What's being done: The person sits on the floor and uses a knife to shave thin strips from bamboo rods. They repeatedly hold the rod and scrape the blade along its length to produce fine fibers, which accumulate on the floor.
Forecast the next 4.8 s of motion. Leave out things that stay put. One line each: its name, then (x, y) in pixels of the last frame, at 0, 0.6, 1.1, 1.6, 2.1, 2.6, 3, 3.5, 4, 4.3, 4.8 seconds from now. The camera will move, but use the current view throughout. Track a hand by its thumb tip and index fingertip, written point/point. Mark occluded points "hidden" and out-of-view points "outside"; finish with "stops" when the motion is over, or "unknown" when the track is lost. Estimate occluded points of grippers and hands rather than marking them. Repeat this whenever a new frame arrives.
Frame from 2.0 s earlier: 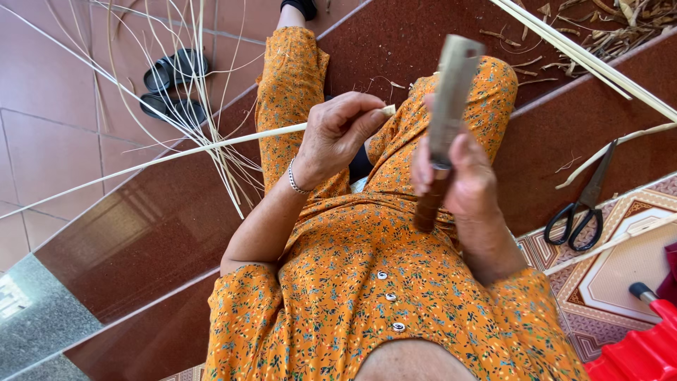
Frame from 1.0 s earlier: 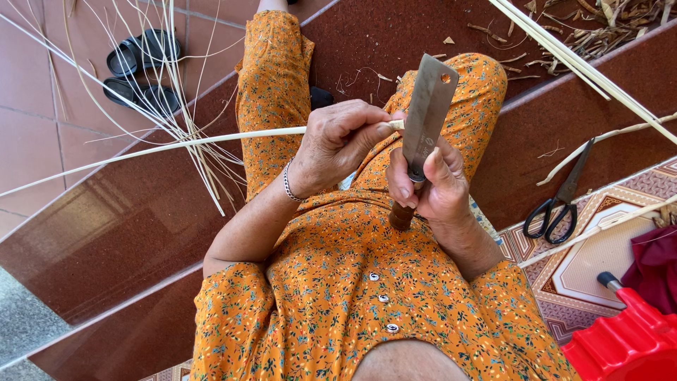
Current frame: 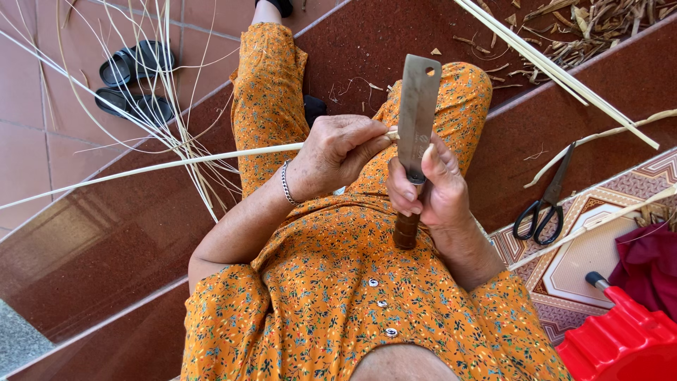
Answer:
cleaver knife with wooden handle: (415, 150) (421, 152) (424, 145) (400, 166) (390, 186) (381, 196) (372, 182) (410, 181) (444, 175) (425, 152) (391, 160)
long pale bamboo strip: (206, 158) (208, 155) (202, 159) (177, 168) (162, 164) (154, 159) (154, 159) (183, 161) (190, 166) (184, 166) (119, 192)
left hand: (390, 144)/(390, 132) (385, 147)/(383, 141) (386, 149)/(388, 128) (349, 171)/(344, 158) (338, 189)/(338, 174) (338, 197)/(332, 184) (336, 193)/(331, 180) (302, 177)/(306, 168) (307, 166)/(304, 154) (304, 168)/(301, 156) (338, 179)/(343, 166)
right hand: (438, 149)/(408, 128) (443, 158)/(393, 126) (447, 150)/(392, 132) (427, 178)/(373, 150) (416, 195)/(369, 182) (401, 205)/(359, 181) (396, 192)/(370, 181) (434, 202)/(400, 124) (411, 163)/(433, 117) (389, 170)/(369, 147) (373, 176)/(351, 150)

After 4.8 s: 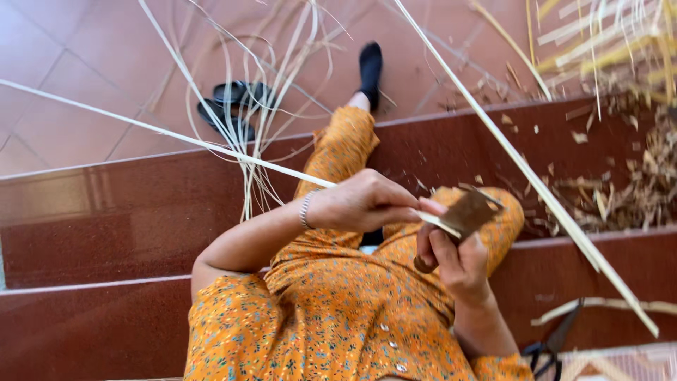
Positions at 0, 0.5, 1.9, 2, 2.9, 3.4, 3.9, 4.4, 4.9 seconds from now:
cleaver knife with wooden handle: (457, 225) (462, 219) (446, 208) (446, 202) (456, 175) (448, 170) (487, 171) (510, 173) (512, 204)
long pale bamboo strip: (233, 153) (213, 158) (287, 164) (287, 168) (303, 148) (300, 142) (305, 192) (314, 168) (331, 149)
left hand: (412, 222)/(417, 214) (415, 225)/(434, 212) (417, 213)/(425, 170) (418, 209)/(425, 167) (449, 212)/(471, 179) (450, 206)/(468, 185) (431, 259)/(450, 250) (398, 167)/(397, 165) (410, 151)/(406, 149)
right hand: (436, 232)/(427, 204) (427, 225)/(419, 205) (429, 217)/(424, 189) (431, 214)/(421, 193) (442, 196)/(439, 186) (440, 191)/(438, 187) (473, 175)/(469, 166) (502, 185)/(495, 162) (516, 205)/(517, 171)

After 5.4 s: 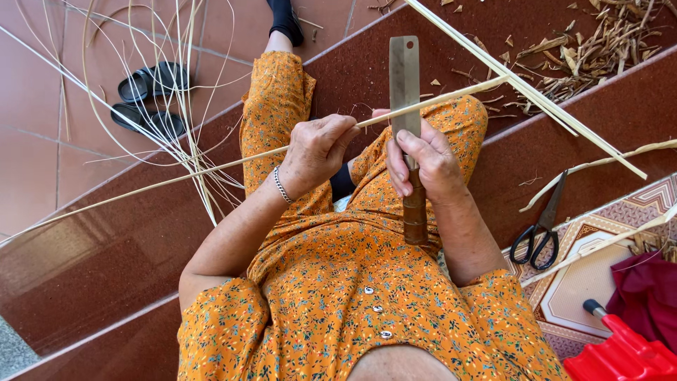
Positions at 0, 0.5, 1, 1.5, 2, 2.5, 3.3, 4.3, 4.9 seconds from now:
cleaver knife with wooden handle: (408, 138) (405, 128) (397, 133) (405, 117) (440, 108) (418, 127) (460, 108) (458, 103) (364, 142)
long pale bamboo strip: (259, 156) (262, 167) (259, 160) (259, 138) (291, 130) (303, 141) (347, 124) (335, 122) (323, 141)
left hand: (358, 131)/(352, 128) (369, 130)/(362, 126) (420, 110)/(419, 100) (427, 94)/(418, 87) (333, 117)/(337, 121) (336, 136)/(334, 133) (301, 141)/(298, 142) (277, 142)/(272, 141) (305, 151)/(300, 151)
right hand: (405, 131)/(378, 113) (396, 126)/(383, 122) (392, 129)/(389, 143) (397, 110)/(396, 118) (432, 103)/(421, 95) (409, 124)/(393, 118) (448, 108)/(426, 94) (449, 103)/(427, 86) (359, 146)/(338, 134)

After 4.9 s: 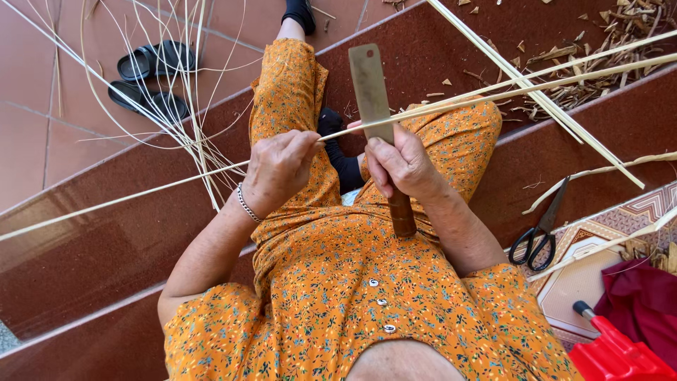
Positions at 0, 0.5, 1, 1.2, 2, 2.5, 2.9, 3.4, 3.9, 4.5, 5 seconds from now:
cleaver knife with wooden handle: (381, 139) (352, 149) (392, 114) (358, 146) (412, 122) (358, 159) (416, 121) (391, 138) (378, 145) (391, 140) (370, 145)
long pale bamboo strip: (338, 134) (321, 144) (299, 142) (299, 156) (300, 152) (317, 161) (326, 143) (327, 151) (334, 147) (339, 143) (341, 138)
left hand: (320, 143)/(315, 142) (313, 144)/(309, 144) (246, 172)/(240, 171) (264, 170)/(256, 170) (253, 173)/(247, 173) (318, 164)/(307, 168) (297, 166)/(289, 151) (295, 169)/(288, 171) (328, 163)/(322, 146) (297, 166)/(289, 166) (309, 159)/(302, 151)
right hand: (375, 142)/(355, 128) (350, 147)/(330, 135) (384, 128)/(361, 105) (350, 155)/(326, 137) (403, 128)/(382, 110) (355, 163)/(336, 151) (412, 123)/(399, 109) (385, 141)/(365, 128) (374, 148)/(359, 144) (384, 140)/(365, 129) (370, 146)/(356, 138)

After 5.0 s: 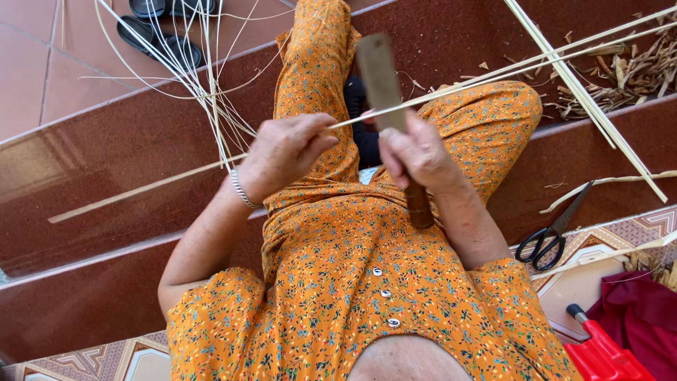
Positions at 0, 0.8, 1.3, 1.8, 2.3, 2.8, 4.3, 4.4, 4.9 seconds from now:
cleaver knife with wooden handle: (394, 129) (368, 137) (432, 104) (336, 135) (311, 167) (267, 130) (441, 102) (439, 109) (472, 99)
long pale bamboo strip: (365, 117) (377, 112) (402, 89) (394, 88) (352, 76) (346, 77) outside outside outside
left hand: (327, 137)/(321, 126) (320, 139)/(313, 131) (242, 155)/(238, 149) (276, 152)/(271, 150) (281, 130)/(238, 86) (364, 85)/(361, 81) (112, 39)/(99, 21) (161, 30)/(155, 13) outside
right hand: (394, 130)/(379, 119) (365, 138)/(349, 129) (422, 104)/(403, 84) (328, 143)/(309, 128) (275, 135)/(259, 131) (256, 137)/(252, 137) (464, 95)/(426, 90) (461, 88)/(424, 85) (494, 76)/(452, 74)

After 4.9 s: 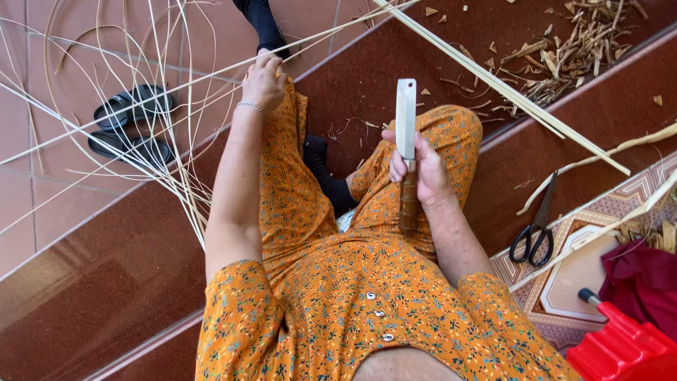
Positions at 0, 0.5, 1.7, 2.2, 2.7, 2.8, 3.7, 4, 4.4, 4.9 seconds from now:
cleaver knife with wooden handle: (407, 153) (402, 162) (308, 227) (342, 205) (372, 180) (382, 173) (325, 214) (360, 189) (394, 172) (404, 174)
long pale bamboo strip: (249, 61) (275, 42) (255, 257) (245, 276) (241, 294) (247, 288) (269, 252) (260, 253) (253, 269) (277, 255)
left hand: (285, 76)/(280, 58) (279, 32)/(275, 24) (265, 224)/(262, 219) (254, 233)/(252, 231) (225, 244)/(224, 244) (213, 247)/(212, 245) (288, 202)/(288, 194) (270, 205)/(270, 202) (219, 220)/(222, 219) (218, 219)/(227, 219)
right hand: (418, 130)/(384, 136) (409, 147)/(381, 146) (303, 217)/(286, 195) (337, 199)/(325, 174) (370, 168)/(366, 151) (379, 163)/(376, 143) (320, 206)/(310, 187) (355, 178)/(352, 164) (397, 161)/(394, 140) (399, 165)/(401, 146)

